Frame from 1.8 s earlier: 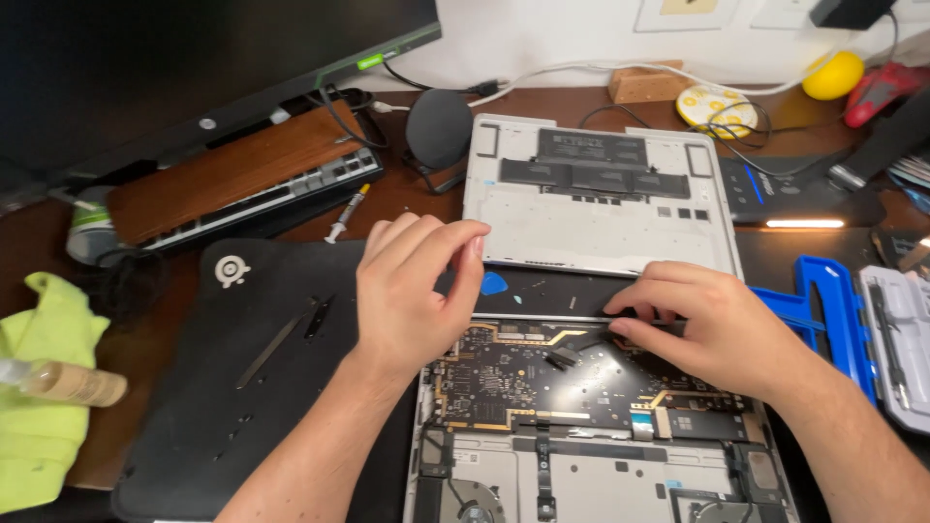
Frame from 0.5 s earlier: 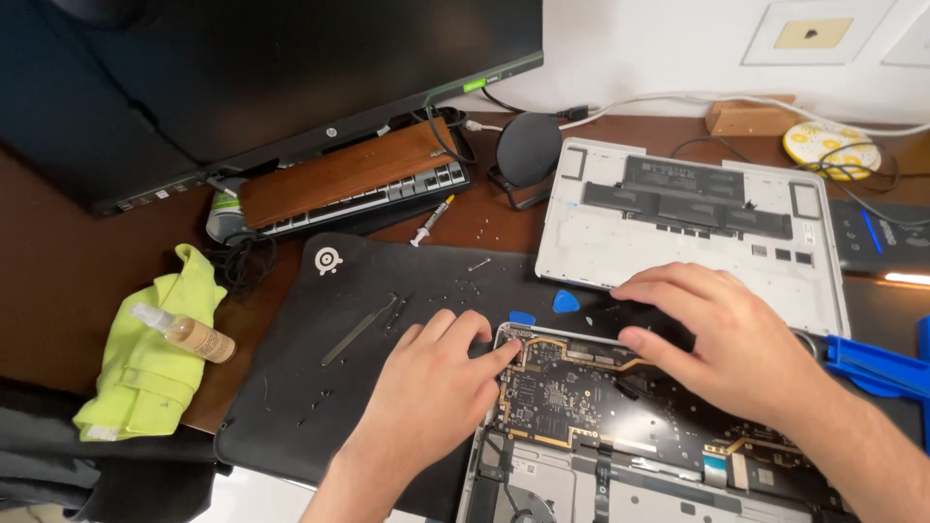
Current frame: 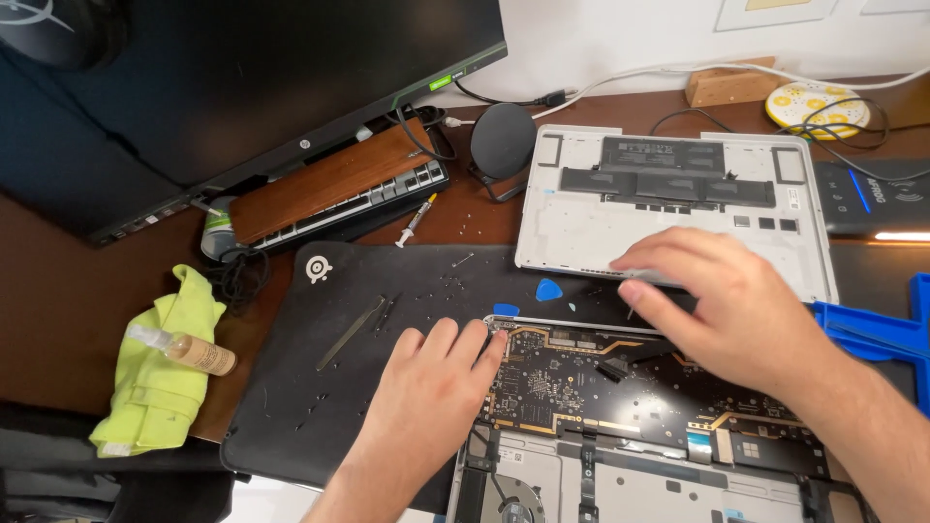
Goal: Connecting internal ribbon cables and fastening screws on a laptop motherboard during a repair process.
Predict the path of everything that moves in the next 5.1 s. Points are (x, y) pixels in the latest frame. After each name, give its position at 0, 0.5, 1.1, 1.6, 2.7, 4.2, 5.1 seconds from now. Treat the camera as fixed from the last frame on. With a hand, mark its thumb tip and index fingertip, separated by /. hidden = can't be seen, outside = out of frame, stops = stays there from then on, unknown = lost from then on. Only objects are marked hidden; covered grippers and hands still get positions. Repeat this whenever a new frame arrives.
left hand: (458, 370)/(499, 333) (459, 364)/(500, 339) (442, 370)/(502, 340) (448, 372)/(491, 339) (451, 385)/(498, 356) (465, 376)/(503, 343) (457, 383)/(501, 342)
right hand: (627, 289)/(620, 274) outside/(856, 147) outside/(813, 174) outside/(803, 180) outside/(798, 182) (921, 135)/(789, 180) (635, 301)/(611, 302)

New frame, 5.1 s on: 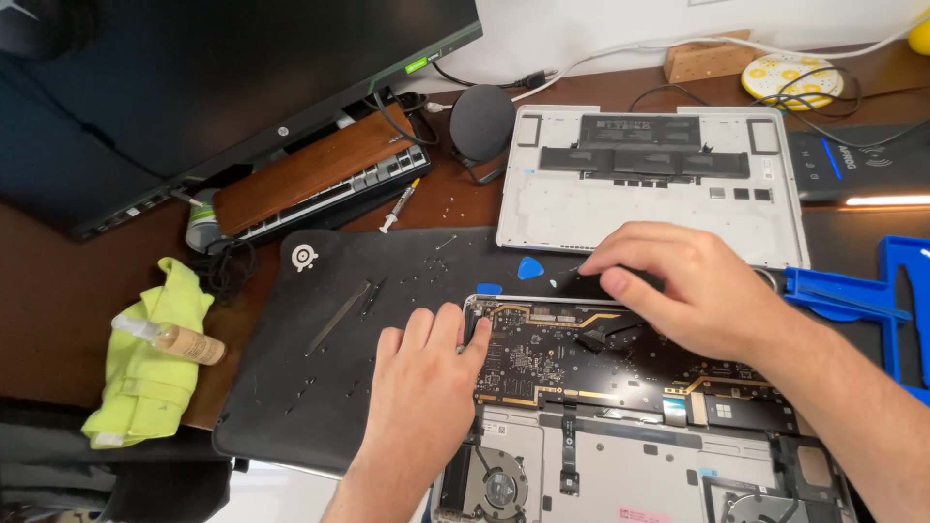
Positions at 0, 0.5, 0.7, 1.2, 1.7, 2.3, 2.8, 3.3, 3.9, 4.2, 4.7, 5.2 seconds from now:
left hand: (441, 363)/(484, 322) (443, 360)/(484, 323) (458, 355)/(488, 316) (459, 345)/(490, 322) (466, 339)/(494, 322) (472, 344)/(493, 325) (453, 365)/(490, 320) (455, 366)/(488, 321) (446, 365)/(487, 318) (459, 358)/(489, 316) (439, 384)/(481, 329) (355, 397)/(362, 374)
right hand: (606, 272)/(586, 276) (610, 263)/(586, 273) (580, 315)/(569, 299) (572, 326)/(566, 305) (573, 318)/(565, 300) (584, 317)/(577, 301) (584, 311)/(572, 300) (580, 312)/(571, 302) (585, 313)/(574, 301) (584, 314)/(575, 302) (588, 309)/(574, 296) (599, 295)/(590, 277)

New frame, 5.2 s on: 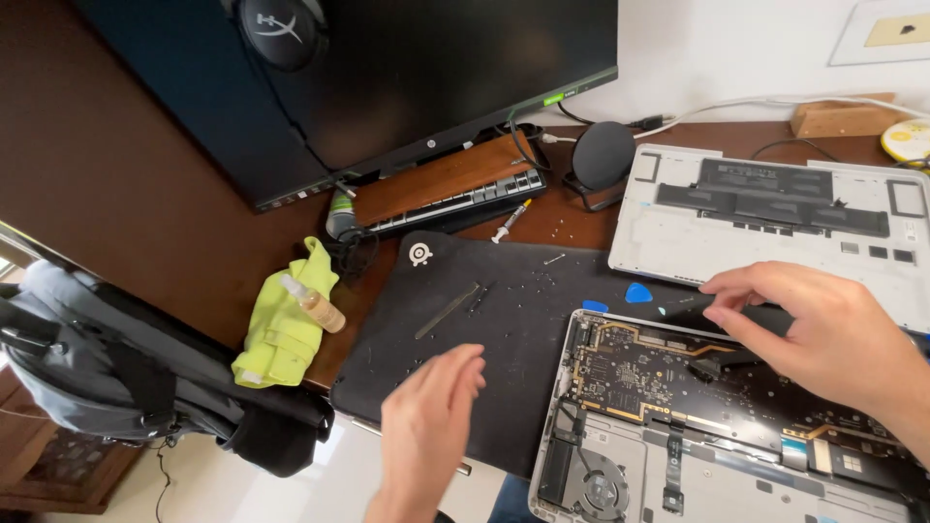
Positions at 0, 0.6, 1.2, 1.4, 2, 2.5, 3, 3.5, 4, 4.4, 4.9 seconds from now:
silver laptop cover with black battery: (773, 230) (773, 230) (773, 230) (773, 230) (773, 230) (773, 230) (754, 212) (753, 181) stops
small black metal bracket: (478, 299) (591, 294) (777, 285) (761, 274) (853, 240) (807, 271) hidden hidden hidden hidden hidden
left hand: (471, 369)/(479, 351) (467, 297)/(460, 305) (769, 278)/(755, 282) (764, 276)/(763, 279) (666, 214)/(679, 223) (664, 226)/(661, 218) (655, 261)/(650, 265) (633, 216)/(652, 204) (614, 203)/(618, 205) (623, 225)/(631, 227) (634, 209)/(640, 203)
right hand: (718, 315)/(709, 297) (719, 309)/(717, 294) (778, 297)/(758, 289) (776, 278)/(763, 289) (888, 243)/(870, 238) (836, 270)/(822, 272) (788, 307)/(783, 274) (801, 246)/(799, 238) (813, 223)/(810, 214) (820, 223)/(818, 213) (829, 216)/(823, 205)

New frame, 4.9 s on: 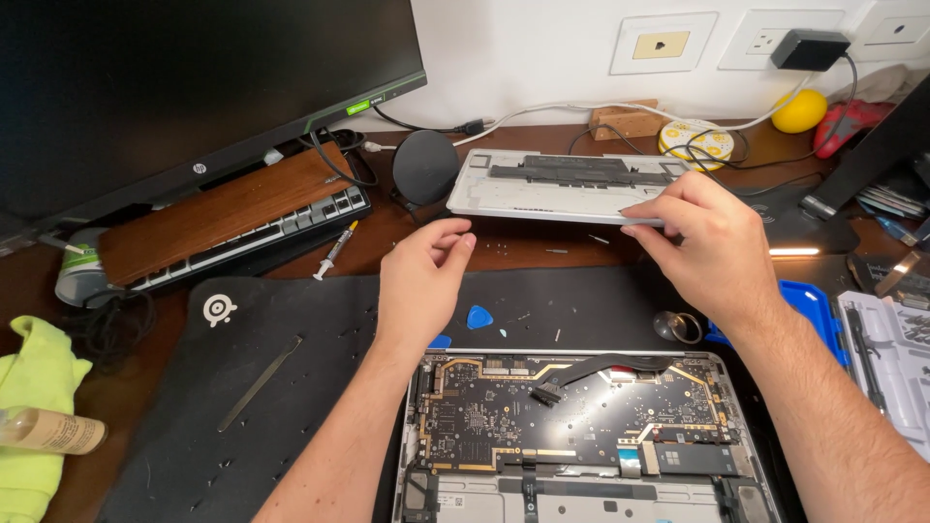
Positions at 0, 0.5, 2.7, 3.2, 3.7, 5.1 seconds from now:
left hand: (466, 237)/(473, 227) (430, 244)/(450, 243) (197, 491)/(208, 471) (203, 512)/(204, 503) (223, 503)/(221, 506) (398, 420)/(385, 395)
right hand: (635, 225)/(630, 216) (623, 258)/(619, 248) unknown

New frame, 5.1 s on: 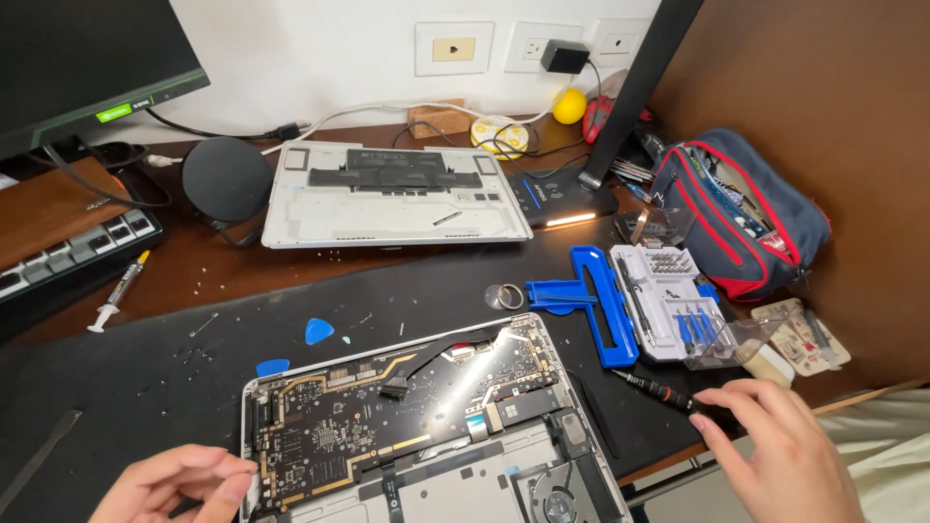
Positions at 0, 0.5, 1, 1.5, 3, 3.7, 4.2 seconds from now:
black precision screwdriver with red ring: (668, 395) (718, 394) (450, 224) (462, 246) (454, 269) (455, 265) (466, 255)
left hand: (246, 474)/(224, 451) (295, 464)/(277, 430) (364, 286)/(350, 256) (365, 293)/(347, 260) (377, 295)/(357, 261) (374, 293)/(354, 256) (350, 282)/(356, 262)
right hand: (704, 423)/(702, 401) (746, 335)/(736, 369) (474, 201)/(443, 219) (457, 233)/(452, 246) (446, 255)/(445, 271) (445, 252)/(443, 268) (465, 238)/(474, 252)

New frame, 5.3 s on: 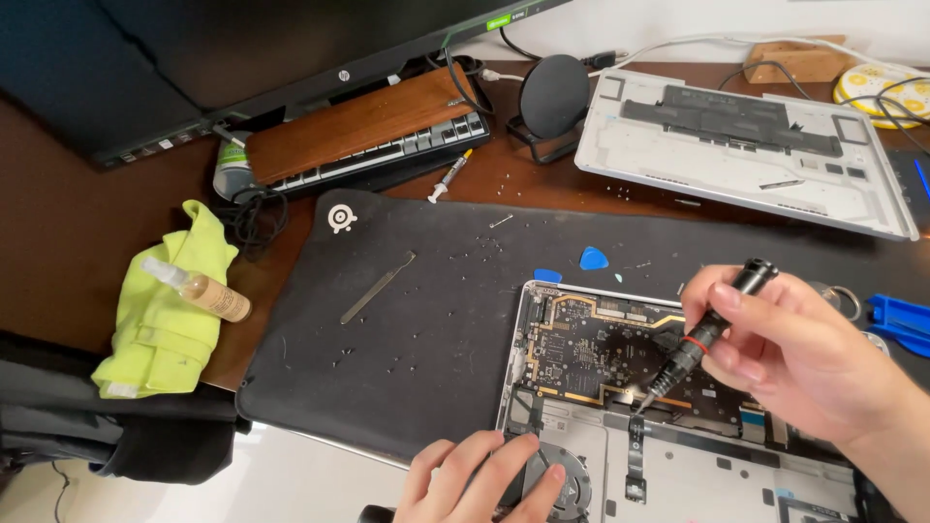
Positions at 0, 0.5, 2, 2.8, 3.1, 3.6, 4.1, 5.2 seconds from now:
black precision screwdriver with red ring: (703, 336) (703, 334) (692, 346) (698, 344) (699, 346) (699, 346) (682, 361) (679, 342)
tiny screw: (635, 414) (637, 407) (625, 415) (631, 418) (632, 420) (632, 421) (606, 430) (601, 412)
left hand: (559, 474)/(562, 472) (568, 500)/(545, 458) (493, 474)/(501, 436) (483, 471)/(498, 429) (479, 472)/(500, 428) (488, 477)/(501, 430) (508, 485)/(521, 434) (523, 415)/(528, 379)
right hand: (718, 296)/(749, 379) (718, 293)/(744, 369) (706, 309)/(729, 378) (712, 304)/(693, 335) (713, 305)/(692, 338) (712, 307)/(692, 337) (692, 332)/(673, 349) (692, 306)/(710, 369)

